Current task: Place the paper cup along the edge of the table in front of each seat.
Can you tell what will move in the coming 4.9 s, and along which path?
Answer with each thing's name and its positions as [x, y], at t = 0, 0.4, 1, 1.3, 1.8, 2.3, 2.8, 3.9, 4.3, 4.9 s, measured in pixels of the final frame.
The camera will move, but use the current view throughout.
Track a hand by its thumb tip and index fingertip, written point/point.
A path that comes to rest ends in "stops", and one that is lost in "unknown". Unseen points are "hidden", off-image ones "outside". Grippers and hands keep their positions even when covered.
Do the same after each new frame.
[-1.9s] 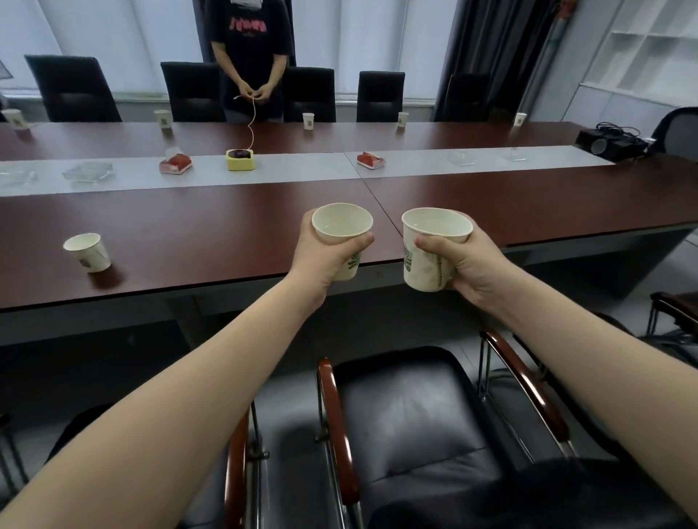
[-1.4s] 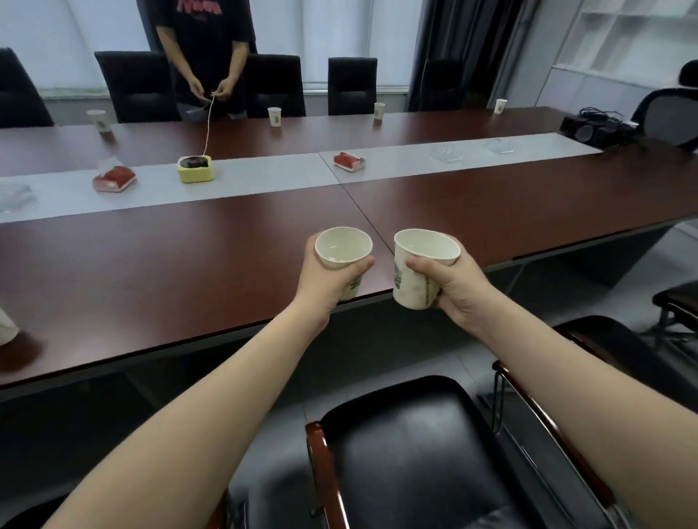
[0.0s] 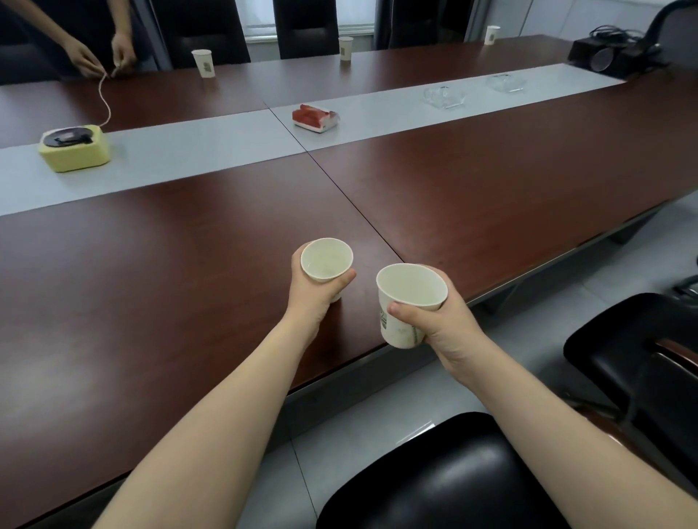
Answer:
white paper cup with green print: [409, 304] [411, 317] [517, 344] hidden hidden hidden hidden outside outside [673, 117]
left hand: [352, 275]/[318, 246] [349, 292]/[306, 254] [406, 247]/[396, 260] unknown
right hand: [385, 314]/[402, 271] [392, 326]/[403, 282] [487, 381]/[494, 266] unknown

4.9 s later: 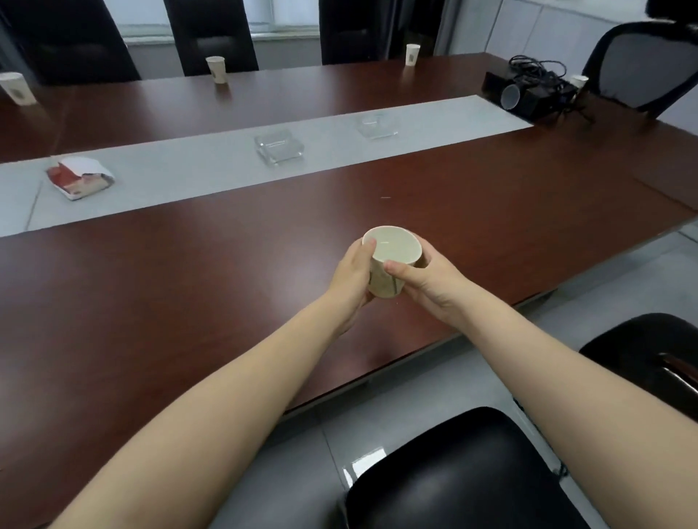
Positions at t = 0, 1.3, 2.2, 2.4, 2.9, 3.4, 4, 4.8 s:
white paper cup with green print: [389, 260] [365, 270] [375, 302] [375, 302] [375, 302] hidden hidden hidden
left hand: [370, 239]/[383, 241] [348, 259]/[355, 259] outside/[335, 473] unknown
right hand: [379, 268]/[385, 237] [362, 279]/[373, 256] [469, 503]/[473, 404] outside unknown

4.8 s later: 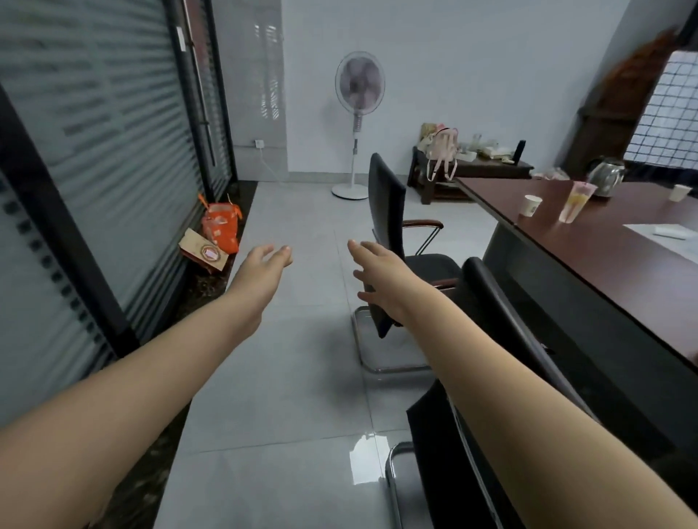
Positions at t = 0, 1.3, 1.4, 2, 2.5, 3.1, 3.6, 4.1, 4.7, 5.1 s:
left hand: [284, 243]/[275, 240] [296, 124]/[296, 128] [301, 125]/[301, 129] [347, 107]/[349, 109] [397, 105]/[399, 108] [438, 108]/[440, 110] [470, 110]/[474, 114] [511, 117]/[515, 121] [575, 125]/[578, 129] [617, 139]/[622, 145]
right hand: [348, 241]/[358, 244] [320, 129]/[327, 136] [322, 128]/[331, 135] [358, 111]/[368, 118] [407, 110]/[416, 116] [444, 114]/[452, 118] [474, 118]/[481, 123] [515, 123]/[523, 127] [573, 130]/[582, 136] [613, 146]/[620, 153]

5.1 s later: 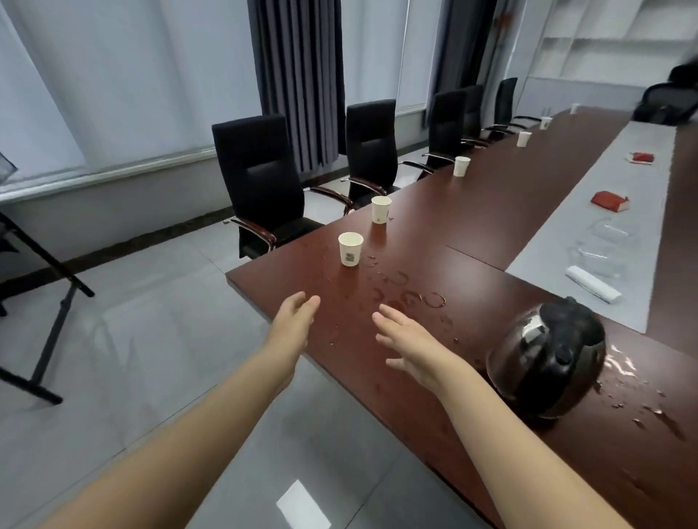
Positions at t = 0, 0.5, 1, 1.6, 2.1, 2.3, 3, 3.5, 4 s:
white paper cup with green print: [350, 249] [350, 249] [350, 249] [365, 280] [364, 280] [364, 280] [358, 265] [323, 259] [258, 237]
left hand: [314, 294]/[304, 288] [331, 222]/[327, 227] [343, 209]/[341, 214] [351, 224]/[358, 229] [349, 234]/[357, 243] [349, 234]/[356, 242] [334, 211]/[345, 224] [285, 202]/[299, 213] [208, 180]/[222, 191]
right hand: [371, 312]/[379, 302] [360, 225]/[373, 236] [360, 213]/[380, 225] [358, 233]/[374, 242] [353, 242]/[358, 241] [352, 242]/[356, 240] [342, 215]/[341, 216] [297, 209]/[296, 211] [222, 185]/[227, 192]

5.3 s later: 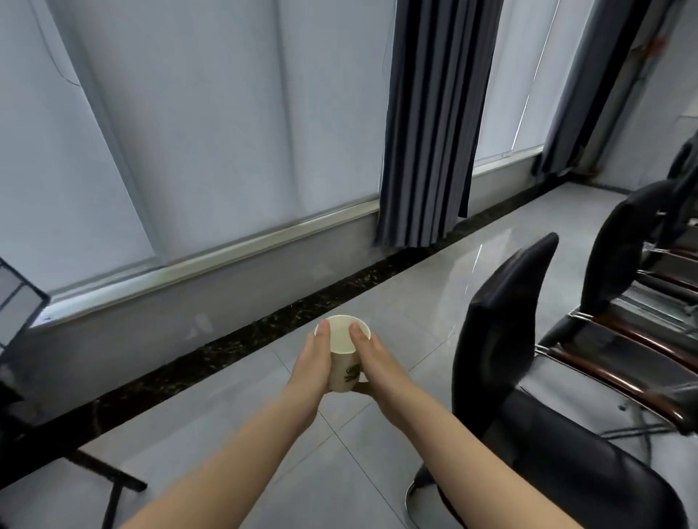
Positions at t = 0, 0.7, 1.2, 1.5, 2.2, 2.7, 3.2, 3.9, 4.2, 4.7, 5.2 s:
white paper cup with green print: [342, 351] [354, 218] [414, 187] [453, 172] [506, 157] [544, 148] [571, 139] [602, 129] [612, 128] [623, 122] [631, 118]
left hand: [322, 320]/[334, 323] [346, 197]/[354, 205] [410, 170]/[416, 178] [449, 157]/[454, 166] [506, 145]/[509, 153] [543, 138]/[546, 145] [570, 130]/[572, 135] [601, 120]/[604, 125] [611, 120]/[613, 124] [622, 114]/[623, 118] [630, 111]/[631, 115]
right hand: [351, 322]/[346, 324] [361, 200]/[359, 207] [422, 172]/[417, 177] [460, 159]/[458, 166] [514, 146]/[512, 151] [552, 138]/[548, 142] [579, 131]/[575, 135] [608, 121]/[604, 126] [619, 121]/[615, 124] [629, 116]/[625, 119] [636, 112]/[634, 115]

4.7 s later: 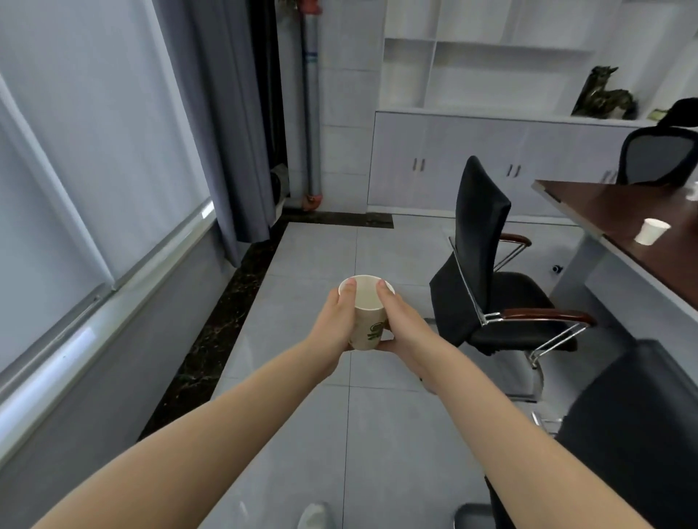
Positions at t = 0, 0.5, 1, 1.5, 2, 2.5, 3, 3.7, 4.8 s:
white paper cup with green print: [366, 312] [355, 201] [372, 162] [394, 142] [427, 128] [479, 126] [520, 127] [570, 125] [647, 126]
left hand: [347, 276]/[357, 280] [345, 179]/[351, 187] [366, 147]/[370, 154] [391, 130]/[394, 136] [426, 119]/[429, 124] [480, 118]/[483, 124] [522, 120]/[526, 126] [574, 116]/[576, 122] [652, 119]/[653, 125]
right hand: [379, 281]/[365, 285] [363, 183]/[358, 188] [377, 149]/[373, 153] [399, 131]/[396, 136] [432, 119]/[429, 122] [485, 117]/[481, 119] [527, 118]/[522, 119] [577, 117]/[575, 121] [655, 119]/[654, 123]

